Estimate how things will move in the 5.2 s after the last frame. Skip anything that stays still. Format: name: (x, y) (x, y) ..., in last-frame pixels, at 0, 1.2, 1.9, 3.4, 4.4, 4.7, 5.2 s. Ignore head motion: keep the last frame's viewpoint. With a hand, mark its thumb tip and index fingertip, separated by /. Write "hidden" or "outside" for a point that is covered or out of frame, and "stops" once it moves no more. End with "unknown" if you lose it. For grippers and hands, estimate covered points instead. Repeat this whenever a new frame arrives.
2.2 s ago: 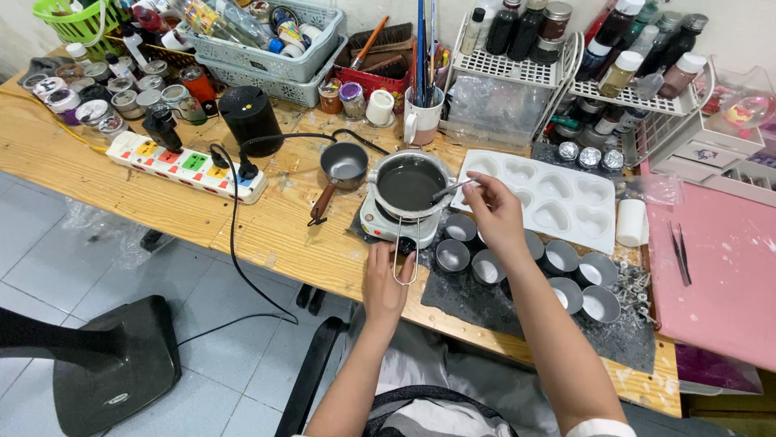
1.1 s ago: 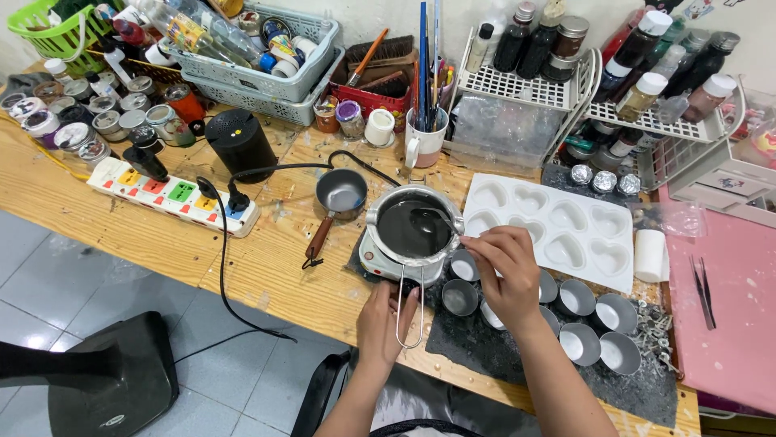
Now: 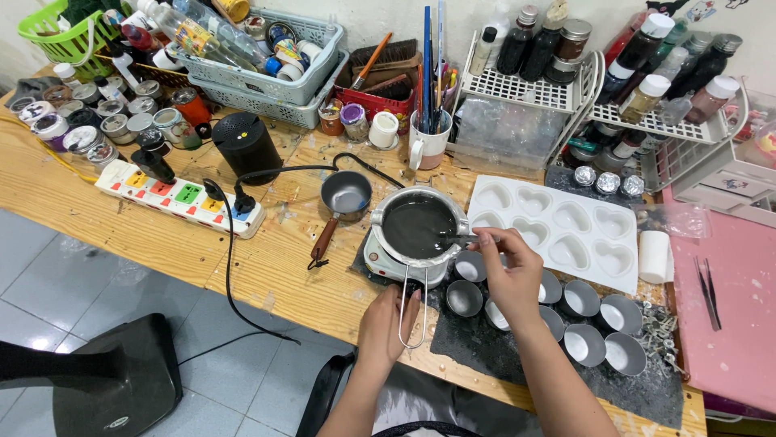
steel melting pot with wire handle: (420, 227) (427, 227) (516, 233) (594, 229) (574, 216) (568, 215) (566, 216)
metal spoon: (466, 238) (464, 235) (570, 256) (645, 250) (696, 262) (690, 263) (686, 254)
left hand: (418, 293)/(404, 303) (424, 285)/(423, 303) (504, 295)/(494, 319) (583, 285)/(574, 306) (570, 274)/(561, 295) (565, 273)/(557, 292) (565, 272)/(555, 292)
right hand: (483, 237)/(475, 231) (494, 248)/(489, 237) (621, 275)/(610, 265) (720, 252)/(702, 250) outside/(764, 268) (766, 269)/(746, 266) (734, 258)/(722, 258)

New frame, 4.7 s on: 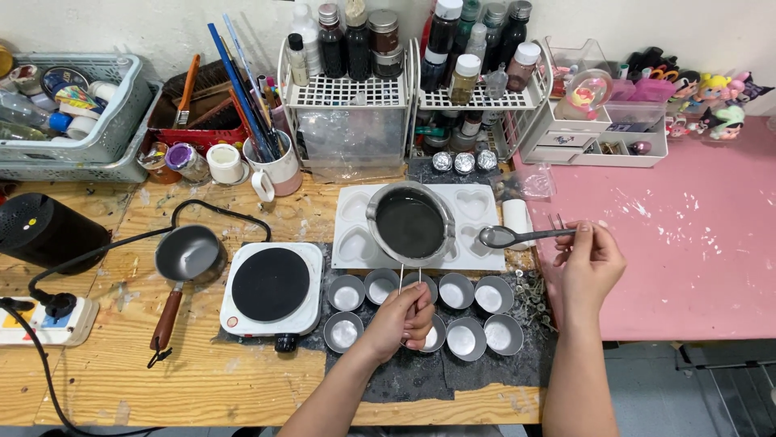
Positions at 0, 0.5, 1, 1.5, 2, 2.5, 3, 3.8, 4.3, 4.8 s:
metal spoon: (530, 234) (520, 232) (480, 227) (462, 234) (473, 236) (523, 234) (521, 232) (496, 223) (457, 235) (478, 231)
right hand: (584, 225)/(570, 225) (554, 227)/(547, 227) (535, 232)/(524, 229) (501, 228)/(493, 229) (535, 224)/(518, 228) (589, 225)/(571, 228) (569, 224)/(558, 225) (563, 233)/(549, 233) (505, 222)/(495, 224) (541, 216)/(528, 220)

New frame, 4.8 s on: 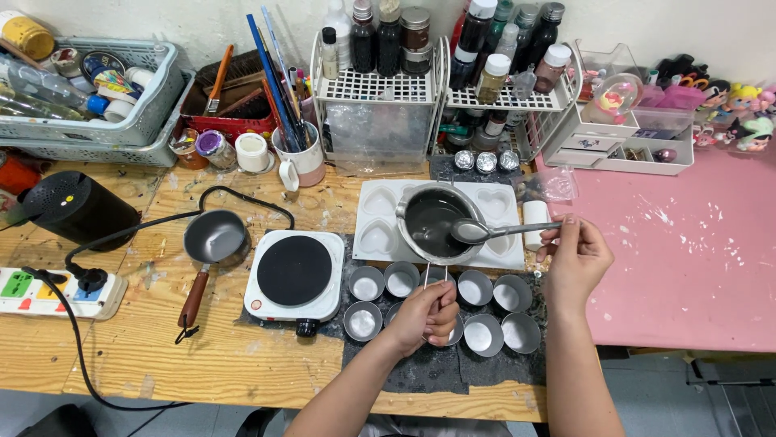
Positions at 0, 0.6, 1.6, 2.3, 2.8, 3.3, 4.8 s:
steel melting pot with wire handle: (439, 222) (435, 221) (433, 215) (456, 191) (450, 191) (448, 193) (434, 190)
metal spoon: (506, 229) (550, 232) (547, 218) (507, 178) (490, 192) (500, 189) (549, 179)
left hand: (445, 280)/(440, 303) (443, 277)/(439, 300) (442, 270)/(440, 292) (464, 245)/(460, 267) (462, 246)/(458, 267) (460, 245)/(456, 266) (447, 242)/(446, 262)
right hand: (571, 217)/(557, 220) (616, 221)/(597, 226) (614, 221)/(598, 221) (553, 160)/(543, 162) (537, 164)/(524, 170) (559, 161)/(544, 167) (592, 158)/(584, 160)

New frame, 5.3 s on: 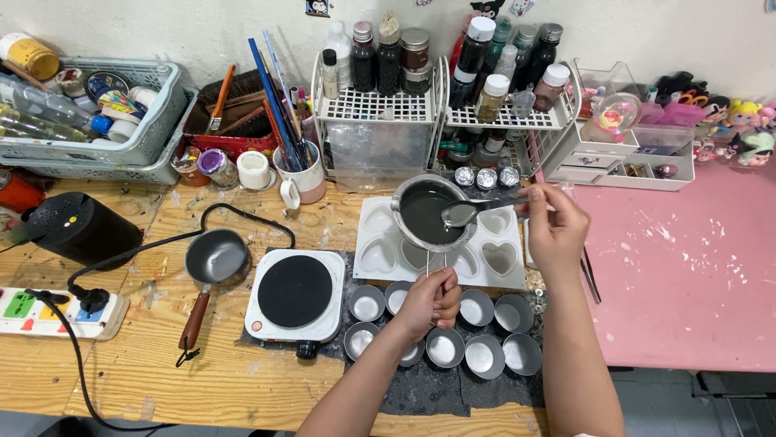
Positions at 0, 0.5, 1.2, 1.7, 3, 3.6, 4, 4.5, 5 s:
steel melting pot with wire handle: (433, 212) (433, 212) (431, 213) (439, 216) (429, 212) (433, 214) (425, 212) (412, 208) (415, 208)
metal spoon: (487, 205) (475, 215) (524, 205) (550, 208) (512, 195) (479, 214) (515, 205) (548, 204) (545, 196)
left hand: (447, 267)/(445, 288) (447, 267)/(445, 289) (445, 267)/(444, 287) (450, 271)/(449, 293) (445, 266)/(444, 288) (448, 269)/(446, 291) (442, 265)/(441, 287) (429, 258)/(430, 279) (433, 259)/(432, 280)
right hand: (533, 191)/(525, 190) (528, 190)/(514, 195) (589, 185)/(572, 191) (606, 189)/(591, 194) (579, 181)/(564, 185) (529, 187)/(516, 193) (578, 184)/(562, 188) (601, 182)/(587, 189) (587, 181)/(579, 183)

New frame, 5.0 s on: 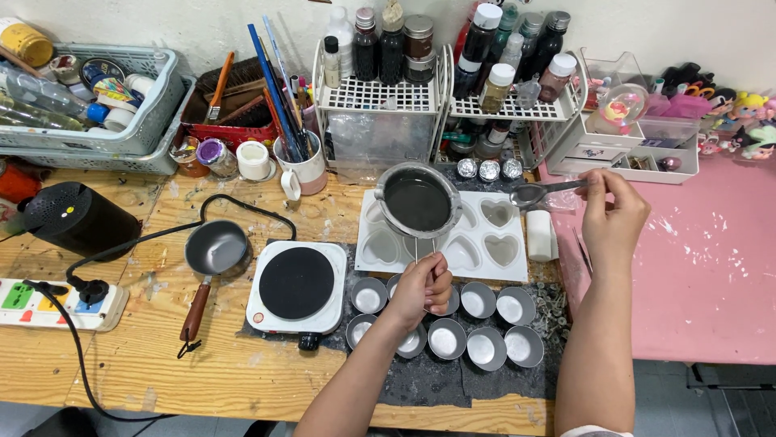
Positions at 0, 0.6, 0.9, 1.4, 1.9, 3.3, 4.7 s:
steel melting pot with wire handle: (418, 200) (437, 206) (443, 207) (446, 211) (431, 206) (422, 202) (394, 195)
metal spoon: (550, 188) (507, 193) (491, 205) (516, 212) (564, 246) (465, 204) (496, 201)
left hand: (436, 252)/(435, 273) (453, 261)/(451, 284) (458, 264)/(453, 286) (460, 269)/(456, 291) (448, 262)/(447, 284) (442, 256)/(440, 278) (420, 247)/(422, 267)
right hand: (594, 173)/(585, 175) (564, 176)/(551, 177) (540, 177)/(526, 183) (581, 190)/(565, 196) (635, 234)/(617, 238) (509, 190)/(499, 193) (532, 193)/(524, 191)

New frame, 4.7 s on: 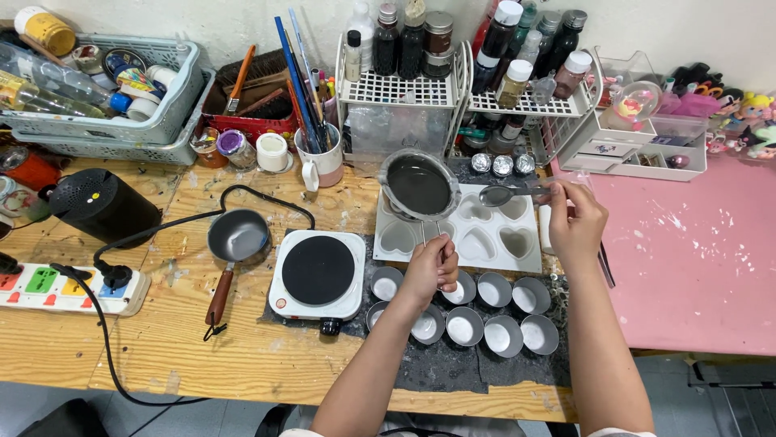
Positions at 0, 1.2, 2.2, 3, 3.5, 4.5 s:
steel melting pot with wire handle: (420, 185) (437, 188) (422, 187) (434, 189) (428, 188) (425, 189)
metal spoon: (519, 192) (490, 186) (513, 187) (476, 188) (499, 182) (518, 187)
left hand: (443, 235)/(446, 255) (458, 242)/(458, 262) (446, 236)/(447, 255) (455, 242)/(455, 261) (451, 240)/(452, 259) (448, 240)/(450, 258)
right hand: (555, 184)/(546, 183) (550, 161)/(533, 169) (550, 175)/(543, 176) (520, 167)/(510, 173) (560, 162)/(543, 168) (559, 184)/(550, 182)

